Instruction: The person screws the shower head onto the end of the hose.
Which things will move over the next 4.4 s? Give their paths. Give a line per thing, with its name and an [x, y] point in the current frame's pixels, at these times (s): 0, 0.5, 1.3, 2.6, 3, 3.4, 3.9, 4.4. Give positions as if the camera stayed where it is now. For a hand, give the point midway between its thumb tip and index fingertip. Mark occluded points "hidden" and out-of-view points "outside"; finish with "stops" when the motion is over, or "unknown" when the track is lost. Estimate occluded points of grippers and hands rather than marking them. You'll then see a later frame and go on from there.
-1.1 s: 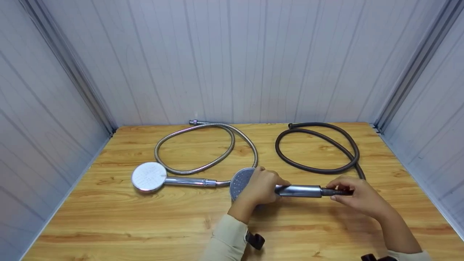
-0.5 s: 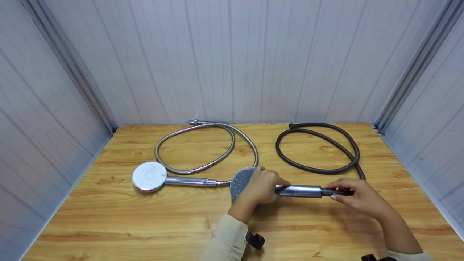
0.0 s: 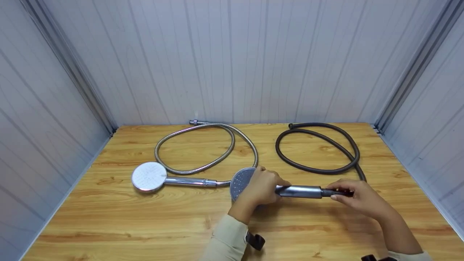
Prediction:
dark gray shower head: [278, 191] [280, 191] [283, 195] [298, 189] [300, 186] [301, 186] [302, 183] [303, 180]
left hand: [283, 189] [285, 191] [289, 196] [302, 190] [305, 187] [306, 187] [306, 181] [303, 178]
right hand: [326, 192] [327, 194] [330, 198] [343, 194] [345, 190] [345, 188] [345, 186] [344, 182]

